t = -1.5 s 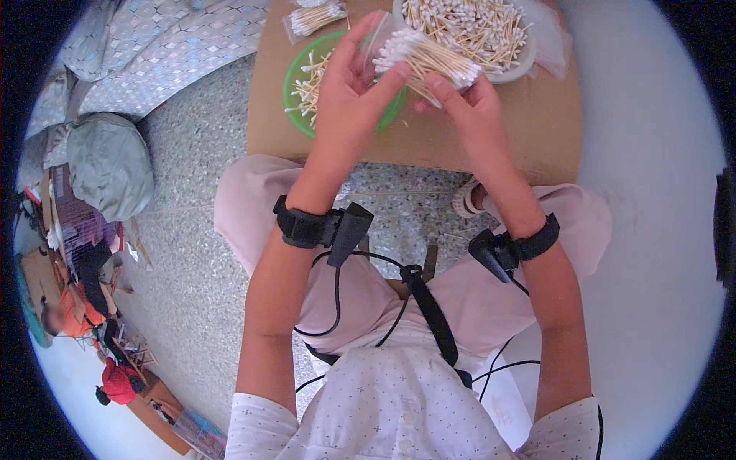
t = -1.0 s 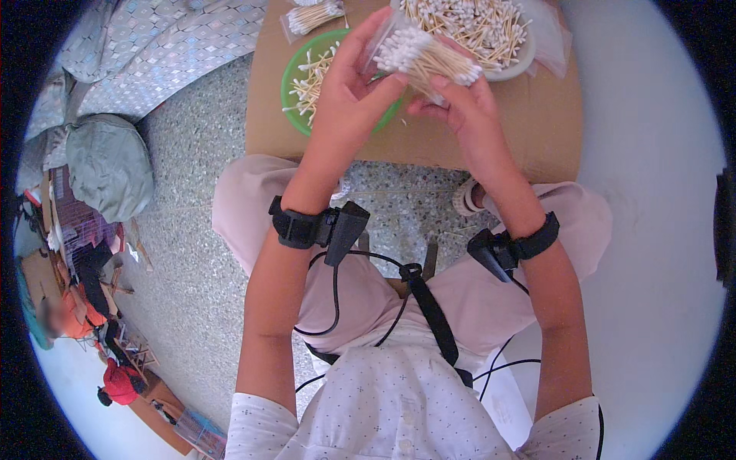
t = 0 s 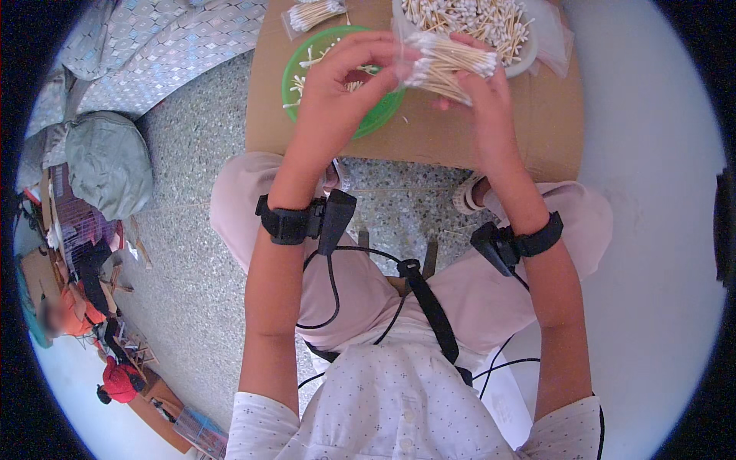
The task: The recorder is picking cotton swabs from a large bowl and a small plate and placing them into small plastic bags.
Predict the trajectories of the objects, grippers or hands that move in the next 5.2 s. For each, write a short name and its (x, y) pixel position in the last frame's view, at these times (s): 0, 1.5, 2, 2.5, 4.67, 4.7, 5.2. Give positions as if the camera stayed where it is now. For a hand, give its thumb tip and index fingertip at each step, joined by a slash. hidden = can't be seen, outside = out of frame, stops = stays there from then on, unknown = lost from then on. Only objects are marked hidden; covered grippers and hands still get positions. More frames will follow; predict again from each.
left hand: (400, 75)/(409, 54) (409, 84)/(409, 63) (414, 85)/(408, 62) (411, 88)/(414, 62) (415, 94)/(389, 95) (416, 93)/(391, 95) (395, 70)/(393, 65)
right hand: (458, 70)/(452, 41) (453, 74)/(457, 34) (455, 79)/(471, 32) (456, 79)/(456, 36) (439, 88)/(451, 36) (439, 87)/(452, 35) (442, 76)/(444, 37)

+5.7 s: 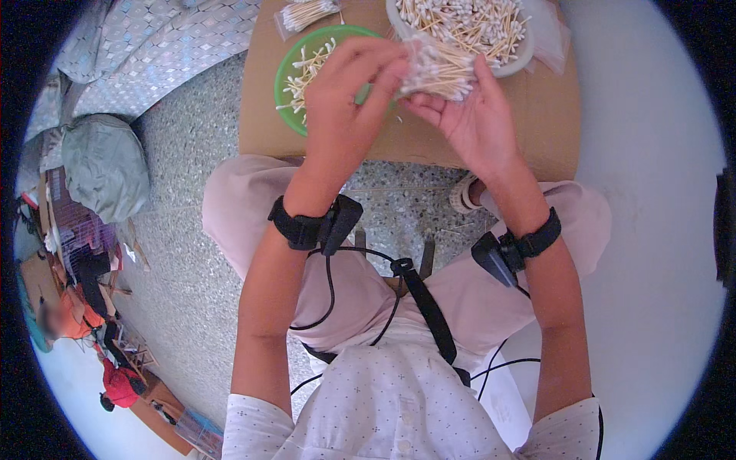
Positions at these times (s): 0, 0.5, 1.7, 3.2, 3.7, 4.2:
clear plastic bag of cotton swabs: (437, 69) (416, 63) (380, 74) stops
left hand: (402, 76)/(409, 48) (392, 65)/(371, 29) (421, 98)/(389, 52) (364, 58)/(351, 19) (369, 70)/(361, 29) (386, 69)/(383, 24)
right hand: (482, 54)/(426, 47) (475, 55)/(409, 54) (464, 57)/(473, 10) (474, 54)/(473, 44) (470, 39)/(476, 17) (415, 7)/outside

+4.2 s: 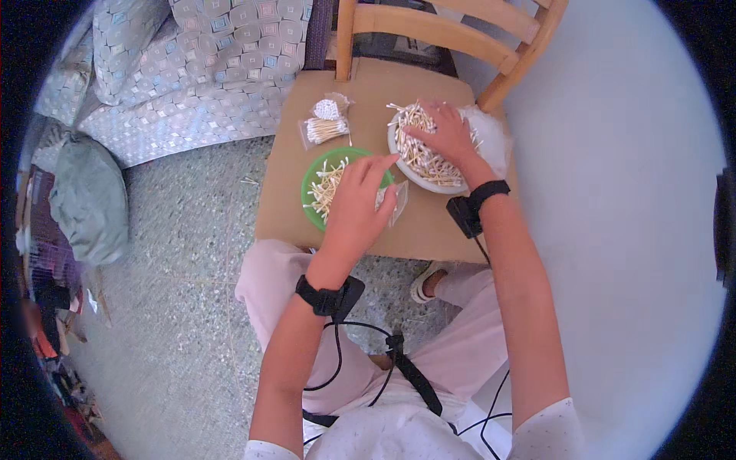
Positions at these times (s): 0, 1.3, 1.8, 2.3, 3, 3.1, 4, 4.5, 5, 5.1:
wooden cotton swab: hidden (453, 181) (438, 192) (423, 203) (402, 192) (402, 201) (421, 192) (400, 198) (388, 201) hidden
left hand: (389, 192)/(393, 157) (389, 166)/(366, 117) (408, 223)/(408, 212) (401, 207)/(399, 210) (391, 186)/(387, 183) (396, 190)/(390, 188) (402, 204)/(398, 190) (383, 229)/(393, 165) (378, 221)/(392, 173) (373, 220)/(389, 171)
right hand: (405, 133)/(422, 101) (458, 177)/(447, 169) (406, 218)/(417, 212) (435, 217)/(441, 207) (416, 205)/(414, 202) (407, 214)/(406, 212) (436, 186)/(433, 170) (410, 203)/(407, 195) (398, 210)/(397, 198) (394, 215)/(391, 202)

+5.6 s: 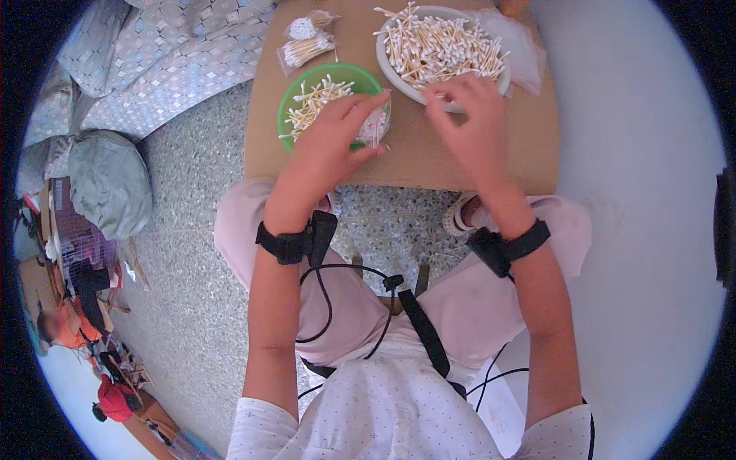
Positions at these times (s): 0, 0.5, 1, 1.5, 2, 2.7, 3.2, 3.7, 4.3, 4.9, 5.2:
wooden cotton swab: hidden hidden (414, 76) (405, 96) (380, 100) (402, 89) (400, 121) (393, 112) (391, 110) (387, 115) hidden
left hand: (372, 147)/(387, 94) (406, 147)/(408, 117) (406, 115)/(404, 94) (396, 117)/(393, 107) (365, 97)/(357, 95) (374, 173)/(382, 104) (359, 150)/(372, 106) (364, 142)/(367, 109) (371, 140)/(364, 107) stops
right hand: (425, 111)/(426, 91) (449, 84)/(455, 73) (430, 80)/(430, 73) (418, 90)/(418, 82) (392, 119)/(394, 113) (437, 81)/(423, 69) (416, 110)/(411, 96) (405, 113)/(404, 101) (396, 115)/(401, 108) (394, 121)/(396, 111) (388, 128)/(385, 118)

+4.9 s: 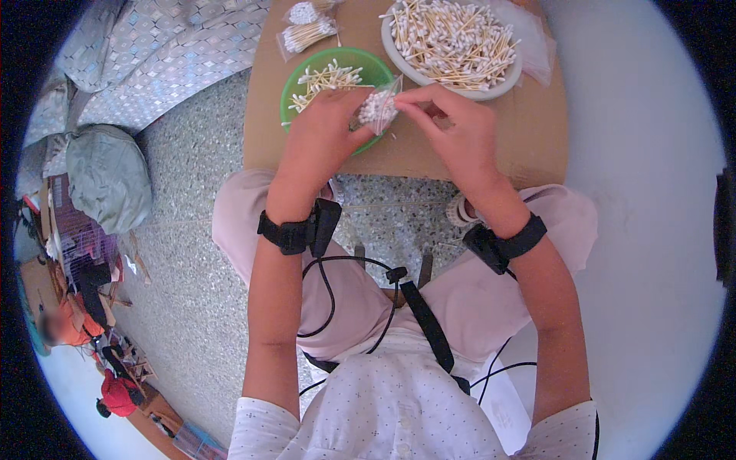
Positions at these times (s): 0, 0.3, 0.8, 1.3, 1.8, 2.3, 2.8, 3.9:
left hand: (377, 128)/(369, 94) (374, 126)/(372, 94) (374, 126)/(371, 94) (393, 139)/(393, 78) (375, 95)/(373, 64) (396, 99)/(397, 74) (378, 99)/(375, 90) (391, 105)/(392, 84)
right hand: (402, 109)/(404, 98) (395, 116)/(392, 105) (395, 122)/(390, 108) (463, 74)/(463, 56) (467, 55)/(467, 50) (435, 70)/(432, 61) (424, 90)/(422, 78) (441, 79)/(434, 69)

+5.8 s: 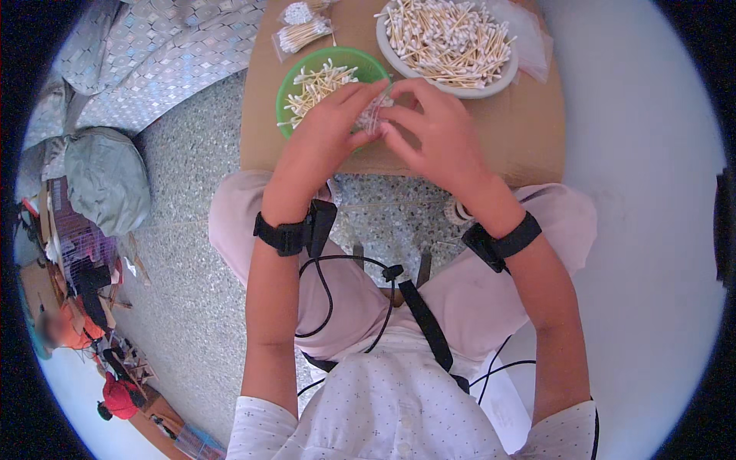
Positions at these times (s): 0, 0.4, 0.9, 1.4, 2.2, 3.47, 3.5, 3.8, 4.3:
wooden cotton swab: hidden hidden hidden (438, 61) (402, 84) (418, 80) (417, 82) (404, 92) (394, 100)
left hand: (378, 131)/(386, 83) (402, 137)/(401, 81) (385, 115)/(390, 102) (384, 98)/(383, 62) (381, 96)/(376, 85) (380, 112)/(379, 66) (381, 117)/(383, 64) (391, 141)/(377, 71) (389, 136)/(379, 80)
right hand: (389, 132)/(388, 116) (458, 68)/(469, 41) (463, 70)/(464, 52) (449, 63)/(449, 50) (423, 91)/(420, 85) (432, 76)/(426, 60) (433, 76)/(429, 58) (412, 94)/(417, 83) (401, 105)/(402, 96)

